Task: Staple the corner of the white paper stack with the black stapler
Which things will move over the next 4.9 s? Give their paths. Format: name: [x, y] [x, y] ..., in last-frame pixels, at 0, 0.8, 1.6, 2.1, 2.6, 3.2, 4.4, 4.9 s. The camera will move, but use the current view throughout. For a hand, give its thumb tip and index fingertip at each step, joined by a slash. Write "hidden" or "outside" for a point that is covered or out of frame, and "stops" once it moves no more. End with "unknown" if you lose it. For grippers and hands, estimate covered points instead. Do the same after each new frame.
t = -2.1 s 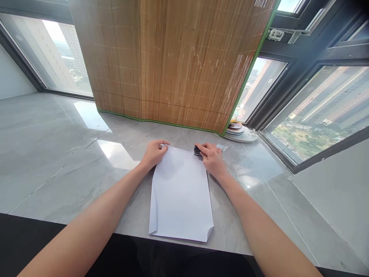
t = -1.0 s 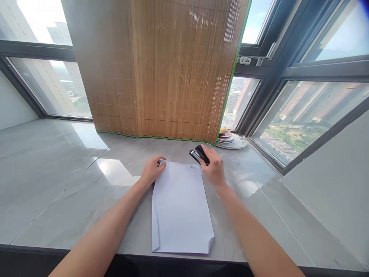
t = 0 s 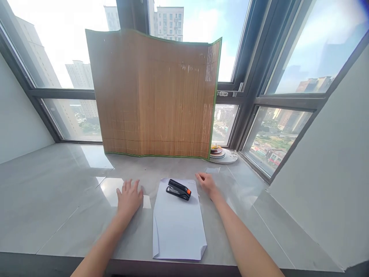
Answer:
black stapler: [179, 190] [202, 191] [204, 192] [204, 192] [204, 192] [204, 192] [204, 192] [162, 192]
white paper stack: [179, 220] [209, 221] [209, 216] [209, 216] [209, 216] [209, 216] [212, 221] [165, 219]
left hand: [139, 191]/[137, 184] [124, 200]/[122, 191] [125, 198]/[122, 192] [125, 198]/[122, 191] [124, 200]/[122, 192] [125, 203]/[121, 194] [67, 213]/[65, 207] [68, 213]/[66, 207]
right hand: [195, 175]/[201, 182] [205, 200]/[198, 184] [240, 204]/[237, 206] [240, 204]/[238, 207] [240, 205]/[239, 211] [241, 205]/[240, 212] [209, 182]/[204, 177] unknown

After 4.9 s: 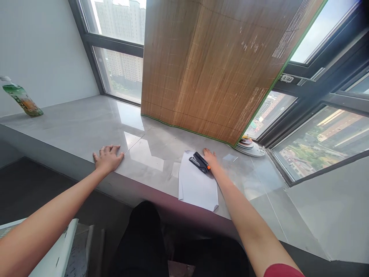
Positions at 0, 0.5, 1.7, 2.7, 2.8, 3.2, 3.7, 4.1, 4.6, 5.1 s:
black stapler: [190, 159] [157, 148] [157, 147] [157, 147] [157, 147] [173, 153] [201, 160] [201, 161] [201, 159] [206, 151]
white paper stack: [185, 178] [152, 166] [148, 161] [151, 160] [151, 161] [168, 168] [199, 178] [201, 179] [201, 182] [201, 177]
left hand: [122, 151]/[118, 147] [122, 152]/[118, 147] [121, 150]/[117, 146] [157, 158]/[146, 148] [157, 158]/[146, 148] [174, 166]/[163, 155] [202, 175]/[190, 161] [204, 175]/[192, 160] [202, 174]/[189, 161] [186, 166]/[186, 162]

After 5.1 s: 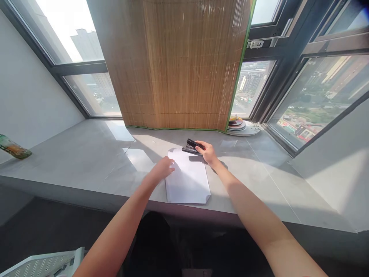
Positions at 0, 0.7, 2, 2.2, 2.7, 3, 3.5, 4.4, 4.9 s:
black stapler: [193, 147] [193, 151] [191, 152] [191, 153] [190, 146] [188, 149] [188, 146] [189, 158] [188, 157]
left hand: [175, 168]/[175, 164] [182, 159]/[184, 153] [182, 158]/[182, 151] [183, 157]/[182, 149] [171, 135]/[184, 144] [172, 138]/[183, 145] [175, 141]/[178, 143] [181, 145]/[178, 139] [183, 146]/[182, 146]
right hand: [195, 148]/[194, 145] [195, 150]/[193, 146] [193, 153]/[191, 148] [193, 155]/[192, 150] [197, 150]/[190, 146] [193, 151]/[185, 151] [195, 149]/[189, 146] [190, 160]/[187, 153] [188, 150]/[184, 144]

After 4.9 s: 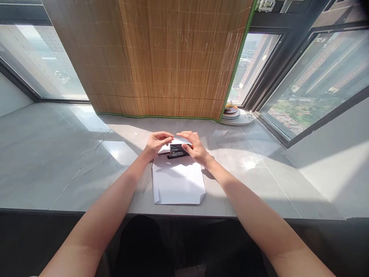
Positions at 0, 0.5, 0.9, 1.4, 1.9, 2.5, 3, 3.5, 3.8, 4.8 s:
black stapler: [179, 151] [177, 151] [180, 151] [180, 151] [180, 151] [180, 152] [186, 144] [185, 144] [185, 144] [208, 130]
small strip of staples: hidden hidden [212, 127] [218, 133] stops
left hand: [174, 138]/[173, 137] [177, 145]/[170, 135] [145, 128]/[143, 125] [141, 138]/[144, 137] [145, 128]/[145, 129] [170, 139]/[168, 135] [175, 146]/[173, 143] [175, 147]/[174, 146] [173, 147]/[170, 146] [168, 139]/[166, 138]
right hand: [182, 144]/[175, 135] [176, 147]/[169, 141] [215, 127]/[208, 127] [221, 137]/[217, 133] [218, 137]/[216, 133] [183, 154]/[176, 145] [189, 146]/[184, 140] [189, 146]/[183, 140] [189, 146]/[184, 139] [210, 131]/[209, 124]

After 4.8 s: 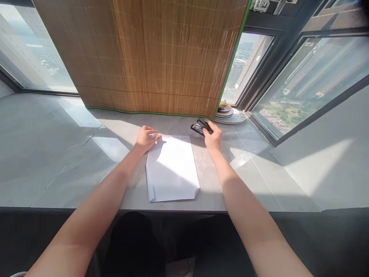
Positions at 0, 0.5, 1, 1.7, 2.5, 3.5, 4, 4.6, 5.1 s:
black stapler: [202, 128] [194, 133] [193, 133] [196, 134] [187, 135] stops
right hand: [203, 129]/[202, 122] [197, 133]/[194, 128] [196, 134]/[191, 128] [198, 136]/[193, 129] [186, 133]/[182, 129] [186, 133]/[183, 129] stops

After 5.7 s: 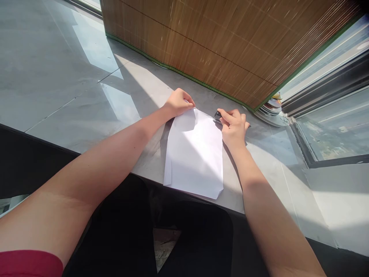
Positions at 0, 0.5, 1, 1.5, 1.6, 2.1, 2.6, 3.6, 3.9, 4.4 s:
black stapler: [219, 117] [229, 115] [234, 115] [208, 117] [199, 121] [201, 124] [241, 141] [243, 148] stops
white paper stack: [194, 154] [191, 153] [195, 150] [182, 153] [182, 153] [190, 152] [227, 166] [237, 169] stops
left hand: [191, 108]/[195, 102] [191, 108]/[193, 108] [188, 106]/[191, 108] [188, 107]/[186, 105] [188, 107]/[186, 104] [182, 89]/[183, 97] [184, 92]/[183, 103] [183, 94]/[182, 101] [187, 95]/[191, 97] [189, 94]/[186, 105]
right hand: [222, 119]/[215, 112] [236, 115]/[233, 106] [237, 118]/[239, 108] [213, 121]/[212, 103] [205, 127]/[200, 109] [206, 134]/[200, 121] [242, 149]/[239, 137] [268, 139]/[265, 143] [266, 140]/[262, 144] [265, 140]/[261, 144]

